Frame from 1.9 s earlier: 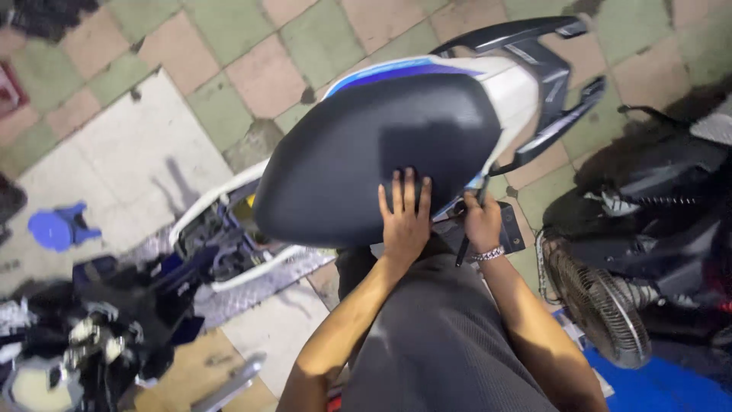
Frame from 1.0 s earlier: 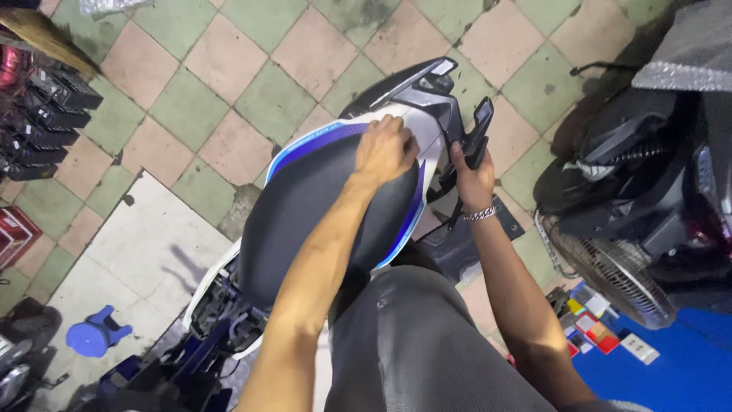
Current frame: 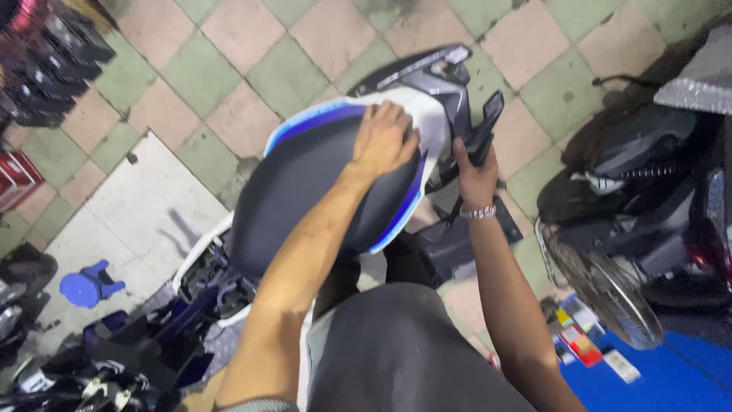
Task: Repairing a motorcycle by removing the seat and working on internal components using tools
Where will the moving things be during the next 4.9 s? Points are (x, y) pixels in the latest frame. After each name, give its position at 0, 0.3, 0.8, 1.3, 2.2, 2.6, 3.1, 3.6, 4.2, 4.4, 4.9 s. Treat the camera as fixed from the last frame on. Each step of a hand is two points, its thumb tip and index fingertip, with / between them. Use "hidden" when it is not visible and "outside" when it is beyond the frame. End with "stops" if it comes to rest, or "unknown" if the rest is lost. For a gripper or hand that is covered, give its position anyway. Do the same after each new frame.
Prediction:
black motorcycle seat: (320, 192) (312, 201) (321, 196) (266, 237) (315, 196) (319, 194) (326, 191) stops
black T-handle wrench: hidden hidden (455, 207) (456, 207) hidden hidden (466, 196) (324, 313) (245, 373) (286, 360) (459, 314)
bunch of keys with black fob: hidden hidden hidden hidden hidden hidden hidden (141, 391) outside (211, 358) (436, 287)
left hand: (417, 134)/(407, 129) (390, 160)/(376, 154) (421, 145)/(410, 134) (311, 228)/(313, 213) (396, 147)/(392, 122) (411, 133)/(403, 112) (332, 228)/(324, 217) (133, 376)/(141, 381) outside (207, 372)/(204, 380) (415, 193)/(414, 187)
right hand: (455, 140)/(469, 135) (451, 133)/(467, 135) (450, 138)/(465, 138) (453, 133)/(465, 134) (461, 136)/(481, 128) (460, 140)/(465, 134) (450, 181)/(452, 188) (299, 317)/(321, 323) (212, 368)/(233, 377) (255, 385)/(263, 324) (426, 303)/(434, 314)

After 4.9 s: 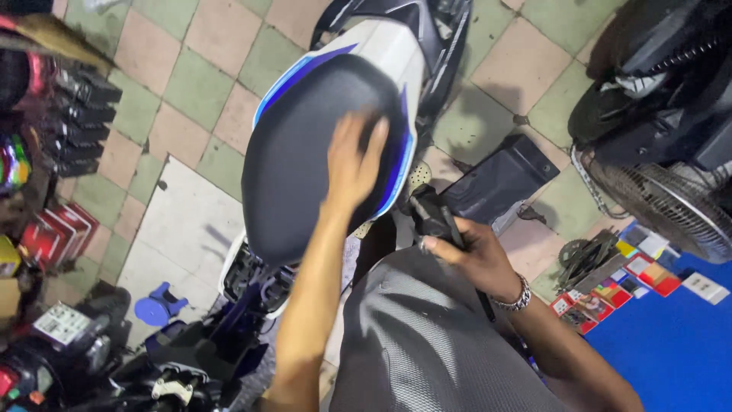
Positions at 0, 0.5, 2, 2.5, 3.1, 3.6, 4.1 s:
black motorcycle seat: (318, 158) (315, 164) hidden outside stops
black T-handle wrench: (460, 246) (497, 221) (381, 246) (283, 318) (288, 224) (301, 201) (310, 208)
bunch of keys with black fob: (430, 223) (470, 206) (369, 230) (282, 315) (345, 311) (353, 326) (309, 228)
left hand: (384, 129)/(384, 123) (388, 88)/(379, 84) unknown
right hand: (422, 243)/(433, 252) (459, 212)/(473, 220) (373, 230)/(379, 242) (286, 321)/(283, 312) (336, 254)/(326, 256) (361, 237)/(326, 228) (362, 227)/(338, 212)

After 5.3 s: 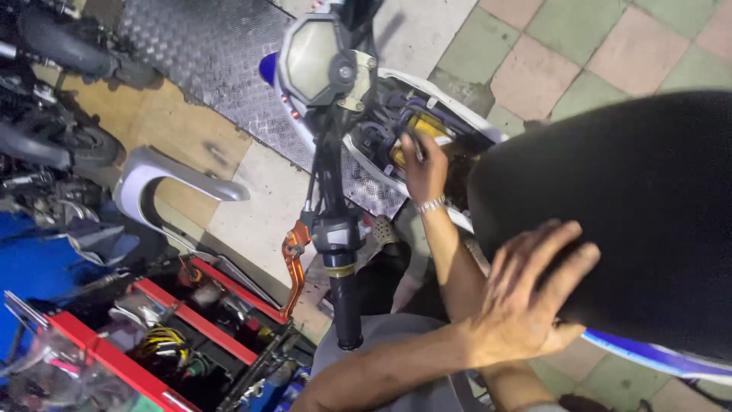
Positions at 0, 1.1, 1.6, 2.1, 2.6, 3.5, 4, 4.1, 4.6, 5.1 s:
black motorcycle seat: (612, 217) (526, 158) (380, 189) hidden hidden hidden hidden hidden hidden hidden
bunch of keys with black fob: (414, 143) (356, 66) hidden hidden hidden hidden hidden hidden hidden hidden
left hand: (586, 310)/(591, 252) (522, 256)/(477, 164) (393, 196)/(353, 168) (250, 381)/(243, 375) outside (297, 366)/(302, 361) (305, 327)/(308, 336) (309, 330)/(310, 339) (304, 345)/(303, 345) (299, 348)/(298, 345)
right hand: (403, 139)/(411, 130) (358, 97)/(388, 53) (346, 242)/(344, 228) (284, 342)/(285, 339) outside/(191, 409) (259, 378)/(267, 371) (309, 321)/(312, 322) (316, 318)/(321, 317) (326, 313)/(327, 312) (284, 343)/(278, 342)

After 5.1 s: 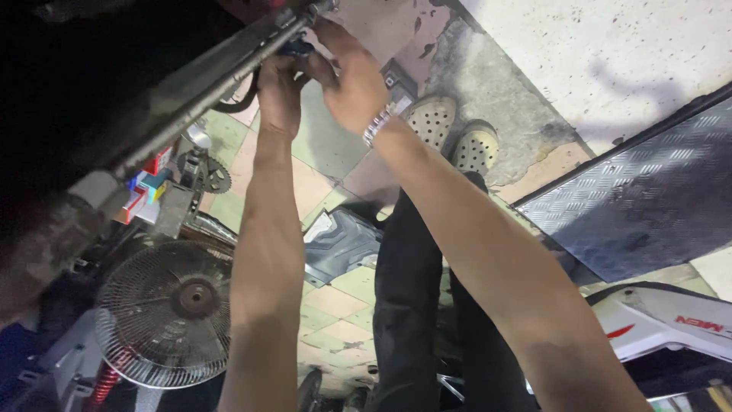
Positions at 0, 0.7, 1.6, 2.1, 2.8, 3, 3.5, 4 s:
hex key set in blue holder: (295, 50) (295, 69) (297, 61) (285, 77) outside hidden hidden outside
left hand: (283, 58)/(293, 58) (311, 78)/(303, 61) (267, 58)/(285, 36) (272, 81)/(279, 64) (552, 367)/(545, 314) outside unknown
right hand: (314, 56)/(308, 20) (307, 60)/(293, 56) (312, 55)/(317, 68) (299, 77)/(300, 68) outside unknown

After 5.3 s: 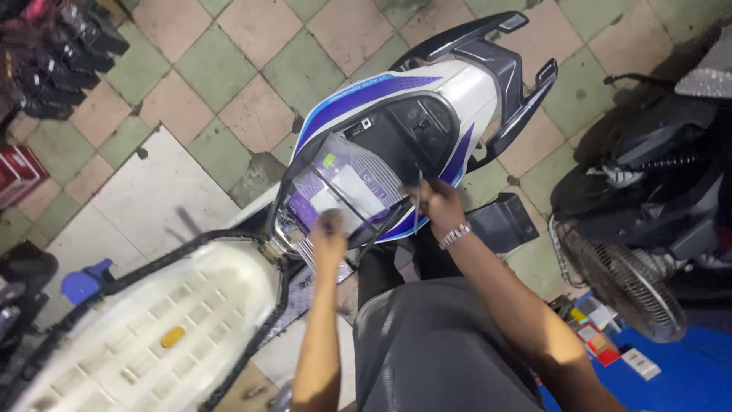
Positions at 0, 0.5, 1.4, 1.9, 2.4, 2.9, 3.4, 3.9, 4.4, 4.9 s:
single hex key: (419, 197) (407, 143) (414, 138) (410, 141) (409, 143) (424, 146) (425, 131) (426, 124) (432, 140) (420, 148)
left hand: (337, 213)/(338, 212) (406, 156)/(392, 157) (405, 164)/(397, 158) (400, 170)/(394, 171) (406, 155)/(399, 158) (422, 146)/(415, 151) (428, 140)/(427, 146) (420, 143)/(427, 144) (431, 144)/(440, 152) (358, 246)/(355, 246)
right hand: (422, 181)/(416, 180) (399, 143)/(398, 149) (411, 183)/(396, 176) (413, 182)/(398, 176) (407, 175)/(396, 176) (415, 179)/(404, 176) (428, 184)/(428, 184) (418, 182)/(420, 184) (421, 160)/(420, 167) (423, 134)/(413, 147)

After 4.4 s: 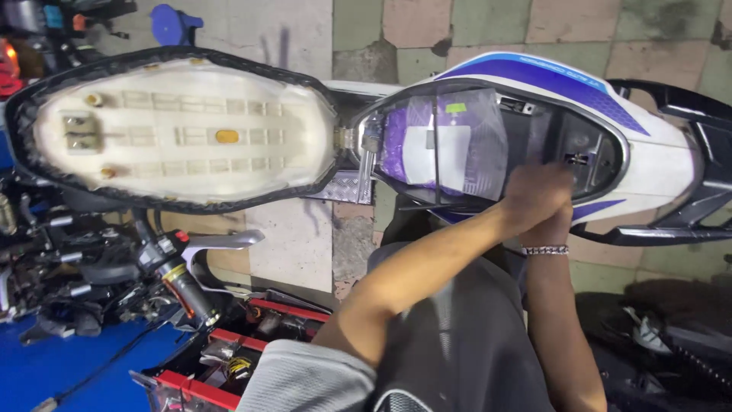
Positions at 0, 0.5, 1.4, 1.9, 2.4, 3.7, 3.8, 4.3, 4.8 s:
black motorcycle seat: (177, 132) (177, 132) (177, 132) (177, 132) (177, 132) (234, 122) (221, 123) (162, 139) (173, 158)
bunch of keys with black fob: hidden hidden hidden hidden hidden (134, 142) (131, 145) (102, 282) (376, 263)
left hand: (565, 174)/(563, 187) (419, 196)/(415, 193) (394, 176)/(389, 177) (394, 189)/(392, 187) (342, 220)/(337, 213) (144, 149)/(125, 135) (134, 148)/(130, 144) (107, 287)/(100, 278) (395, 270)/(389, 264)
right hand: (537, 179)/(530, 182) (573, 162)/(549, 163) (545, 238)/(536, 239) (545, 223)/(544, 212) (422, 248)/(433, 237) (239, 217)/(251, 187) (232, 218)/(248, 196) (212, 224)/(214, 201) (416, 278)/(413, 281)

